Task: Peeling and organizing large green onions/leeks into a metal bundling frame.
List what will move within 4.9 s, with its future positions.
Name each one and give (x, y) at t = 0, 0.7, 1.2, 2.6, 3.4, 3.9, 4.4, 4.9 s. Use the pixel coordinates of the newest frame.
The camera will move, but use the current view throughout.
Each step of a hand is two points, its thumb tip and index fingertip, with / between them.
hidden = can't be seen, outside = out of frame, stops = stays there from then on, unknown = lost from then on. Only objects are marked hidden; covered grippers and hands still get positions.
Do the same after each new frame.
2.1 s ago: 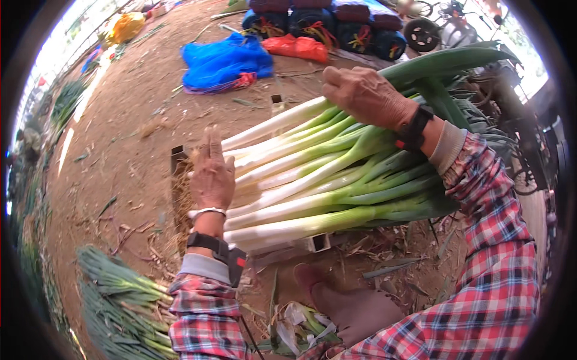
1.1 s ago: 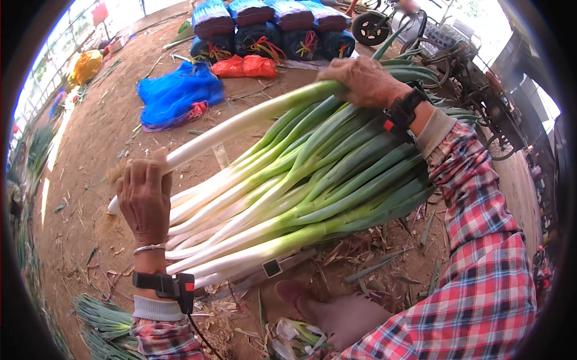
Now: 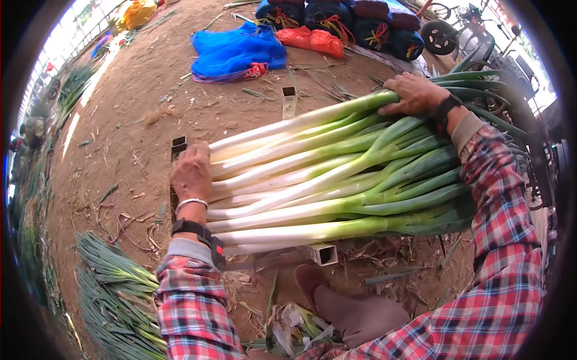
peeled leek with long white stalk: (352, 107) (340, 113) (329, 116) (320, 119) stops
left hand: (204, 153)/(205, 147) (226, 149)/(222, 137) (219, 168)/(206, 149) outside outside outside outside outside
right hand: (386, 111)/(391, 89) (348, 118)/(349, 102) (343, 115)/(355, 102) (291, 177)/(285, 147) (219, 307)/(222, 300) (209, 317)/(202, 304) (202, 321)/(201, 310) (206, 342)/(197, 335)

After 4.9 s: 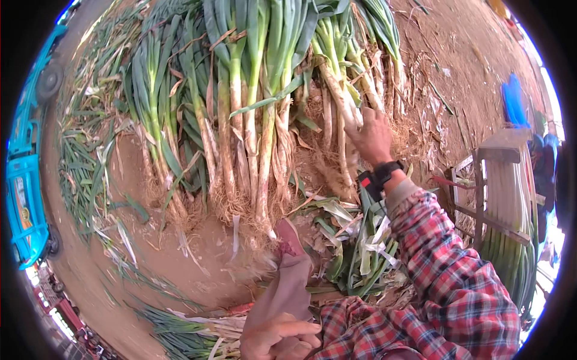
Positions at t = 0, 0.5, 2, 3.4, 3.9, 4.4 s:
large leek with fanned green leaves: (269, 112) (281, 93) (250, 336) outside outside outside
left hand: (311, 346)/(316, 322) (197, 227)/(196, 214) outside/(263, 331) unknown
right hand: (350, 124)/(359, 112) (282, 144)/(277, 139) outside/(290, 347) (386, 325)/(393, 312) outside outside

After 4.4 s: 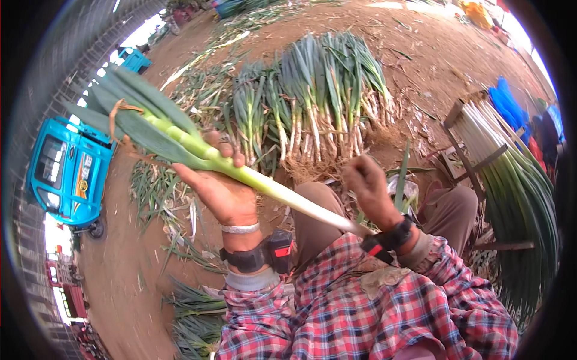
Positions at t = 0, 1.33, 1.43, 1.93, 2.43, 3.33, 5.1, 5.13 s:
large leek with fanned green leaves: (239, 171) (352, 158) (343, 166) (228, 166) (237, 201) (206, 201) (369, 101) (369, 96)
dry strip of leek leaf: (115, 117) (234, 247) (269, 255) (269, 255) (269, 255) (269, 255) hidden hidden
left hand: (173, 164)/(197, 131) (221, 246)/(220, 241) (238, 220)/(238, 209) (187, 146)/(194, 133) (181, 194)/(190, 169) (148, 179)/(157, 155) (393, 96)/(385, 76) (394, 91)/(387, 73)
right hand: (343, 174)/(343, 176) (377, 184)/(361, 181) (366, 185)/(347, 189) (365, 225)/(359, 214) (308, 222)/(312, 207) (349, 182)/(351, 177) (369, 160)/(373, 142) (371, 161)/(375, 142)

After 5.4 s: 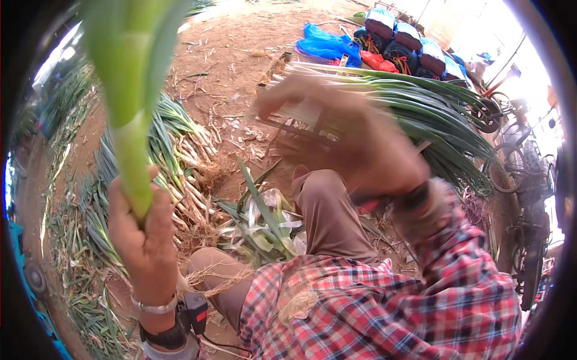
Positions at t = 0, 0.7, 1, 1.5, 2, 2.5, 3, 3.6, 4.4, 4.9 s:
large leek with fanned green leaves: (138, 189) (364, 63) (374, 62) (367, 79) (367, 91) (353, 104) (361, 109) stops
left hand: (158, 186)/(151, 169) (308, 49)/(305, 27) (280, 90)/(281, 82) (308, 98)/(312, 93) (309, 102)/(311, 95) (310, 104)/(311, 93) (317, 108)/(321, 88) (318, 106)/(318, 90) unknown
right hand: (284, 145)/(267, 106) (393, 63)/(368, 44) (399, 68)/(387, 52) (390, 86)/(383, 73) (385, 92)/(378, 81) (368, 98)/(364, 91) (380, 107)/(379, 97) (391, 110)/(392, 102) (424, 126)/(416, 93) (432, 144)/(439, 135)

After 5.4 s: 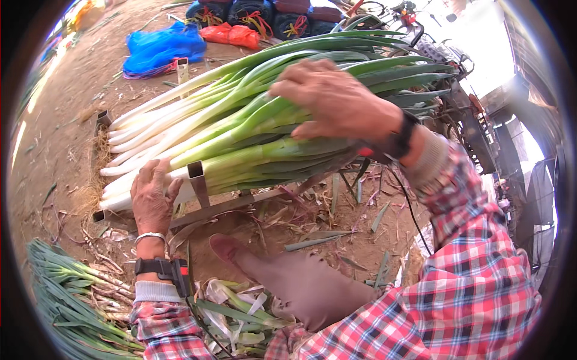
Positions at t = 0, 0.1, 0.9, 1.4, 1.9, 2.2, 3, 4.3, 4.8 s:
small bunch of unpeeled leeks with bushy roots: hidden hidden hidden hidden hidden hidden (145, 334) (100, 340) (89, 357)
left hand: (178, 182)/(165, 161) (179, 180)/(167, 159) (188, 183)/(173, 160) (185, 184)/(165, 160) (183, 191)/(162, 169) (210, 302)/(189, 281) (195, 346)/(185, 348) outside/(139, 359) outside
right hand: (294, 121)/(286, 91) (282, 131)/(271, 107) (275, 143)/(275, 127) (228, 149)/(211, 125) (192, 152)/(188, 139) (208, 105)/(195, 88) (156, 326)/(156, 318) (126, 357)/(127, 348) (136, 332)/(134, 322)

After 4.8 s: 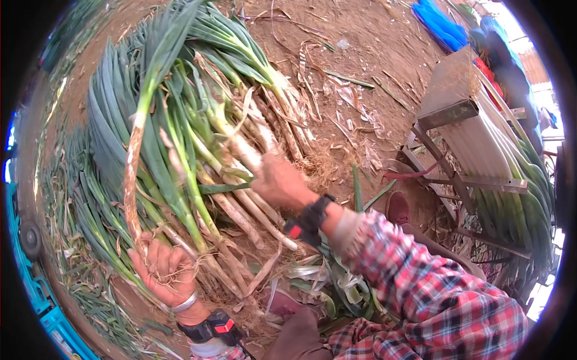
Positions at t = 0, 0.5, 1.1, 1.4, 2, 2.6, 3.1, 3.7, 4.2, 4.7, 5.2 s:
small bunch of unpeeled leeks with bushy roots: (138, 130) (204, 126) (192, 111) (199, 105) (203, 117) (204, 108) (202, 110) (203, 112) (251, 114) (249, 105) (249, 105)
bunch of slender unpeeled leeks: (273, 81) (273, 81) (308, 61) (314, 57) stops
unpeeled leek with dirty stalk: hidden hidden (256, 91) (260, 97) (269, 97) (272, 93) (280, 87) stops
pair of unpeeled leeks: hidden hidden (255, 121) (255, 121) (255, 121) (255, 121) (255, 121) (275, 95) hidden hidden hidden
thin unpeeled leek: hidden hidden hidden hidden hidden hidden hidden (181, 177) (181, 177) (209, 197) (151, 227)
left hand: (132, 246)/(144, 233) (201, 195)/(214, 184) (170, 191)/(188, 183) (183, 190)/(200, 181) (218, 187)/(224, 179) (208, 180)/(224, 178) (214, 180)/(229, 175) (209, 183)/(227, 177) (313, 202)/(301, 188) (211, 226)/(191, 203) (171, 233)/(145, 227)
right hand: (260, 182)/(267, 170) (214, 201)/(230, 189) (339, 127)/(340, 121) (274, 169)/(285, 161) (305, 163)/(296, 158) (313, 165)/(308, 155) (301, 169)/(305, 153) (324, 127)/(315, 98) (305, 145)/(303, 122) (298, 146)/(297, 132) (246, 224)/(261, 206)

